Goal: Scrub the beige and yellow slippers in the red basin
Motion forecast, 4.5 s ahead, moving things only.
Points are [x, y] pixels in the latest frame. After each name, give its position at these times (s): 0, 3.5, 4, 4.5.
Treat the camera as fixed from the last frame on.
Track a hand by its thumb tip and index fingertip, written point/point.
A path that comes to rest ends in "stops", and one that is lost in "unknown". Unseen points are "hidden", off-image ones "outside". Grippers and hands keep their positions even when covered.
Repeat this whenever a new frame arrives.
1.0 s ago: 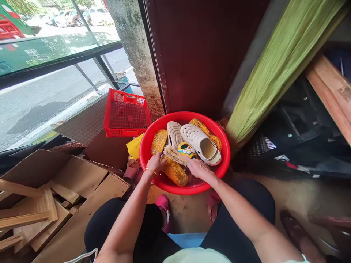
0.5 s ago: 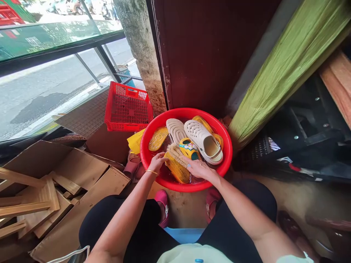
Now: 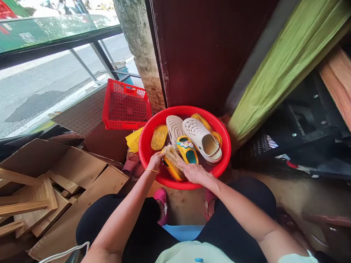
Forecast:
scrub brush with blue handle: [174, 159] [174, 135] [209, 123] [188, 127]
plain yellow slipper: [174, 169] hidden [170, 143] [172, 151]
right hand: [186, 173]/[177, 161] [183, 151]/[182, 138] [202, 145]/[210, 128] [193, 148]/[188, 138]

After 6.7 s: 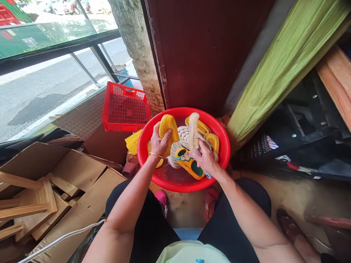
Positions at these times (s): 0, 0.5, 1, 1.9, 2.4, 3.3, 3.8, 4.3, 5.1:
scrub brush with blue handle: [194, 134] [204, 127] [214, 121] [208, 114] [186, 130] [185, 140] [189, 129] [190, 133] [168, 156]
plain yellow slipper: [169, 131] [188, 140] [209, 149] stops
yellow and teal cartoon slipper: [154, 155] [154, 155] [157, 153] [168, 148] [176, 144] [170, 146] [172, 145] [172, 145] [159, 133]

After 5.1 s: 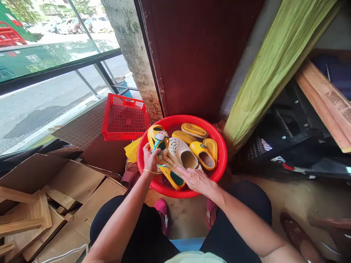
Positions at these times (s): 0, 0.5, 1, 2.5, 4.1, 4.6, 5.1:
scrub brush with blue handle: [167, 161] [175, 159] [196, 145] [196, 140] [173, 159] [175, 163] [177, 168]
yellow and teal cartoon slipper: [158, 140] [157, 137] hidden [185, 138] stops
beige clog: hidden hidden [159, 147] [167, 128] [153, 145] [157, 146] [161, 148]
left hand: [161, 149]/[154, 143] [160, 141]/[154, 137] [163, 147]/[160, 144] [170, 145]/[167, 132] [152, 143]/[153, 139] unknown
right hand: [183, 177]/[176, 166] [189, 174]/[182, 164] [201, 159]/[198, 149] [190, 146]/[193, 142] [181, 172]/[175, 160] unknown

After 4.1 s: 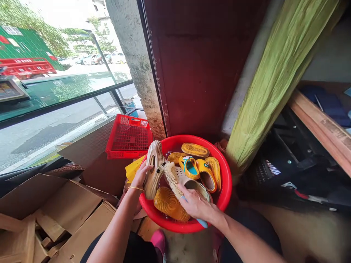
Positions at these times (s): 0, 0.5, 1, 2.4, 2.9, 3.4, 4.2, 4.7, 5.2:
scrub brush with blue handle: [174, 183] [176, 188] [178, 193] [165, 175] [165, 178] [202, 145] [203, 147] [204, 147] [175, 170]
beige clog: [154, 168] [158, 169] [161, 171] hidden hidden [170, 171] [175, 168] [186, 170] [186, 170]

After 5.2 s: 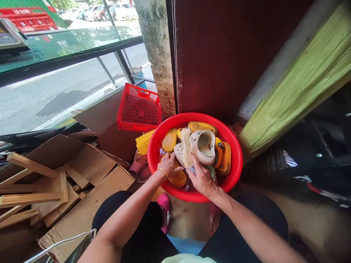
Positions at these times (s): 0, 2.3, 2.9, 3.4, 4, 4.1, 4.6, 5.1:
scrub brush with blue handle: [186, 148] [183, 144] [188, 139] [181, 157] [218, 125] [224, 124] [216, 128] [205, 134]
yellow and teal cartoon slipper: hidden hidden [175, 153] [184, 149] [197, 143] [200, 138] [216, 135] [216, 135]
plain yellow slipper: [169, 140] [169, 140] [169, 140] [169, 140] [169, 140] [169, 140] [169, 140] [164, 145]
right hand: [189, 171]/[191, 154] [191, 165]/[183, 153] [199, 157]/[191, 148] [191, 174]/[184, 162] [212, 145]/[220, 132] [213, 145]/[224, 132] [210, 150]/[217, 135] [206, 154]/[208, 139]

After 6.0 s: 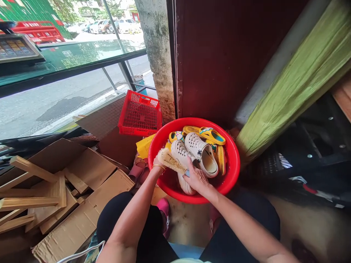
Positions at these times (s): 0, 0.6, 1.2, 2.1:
scrub brush with blue handle: [173, 163] [213, 131] [182, 146] hidden
beige clog: [201, 154] [201, 147] [215, 142] [215, 142]
beige clog: [182, 157] [195, 161] [204, 155] [204, 155]
plain yellow slipper: [165, 149] [165, 151] [174, 159] [173, 165]
right hand: [186, 176]/[188, 158] [210, 155]/[211, 136] [193, 162]/[197, 144] unknown

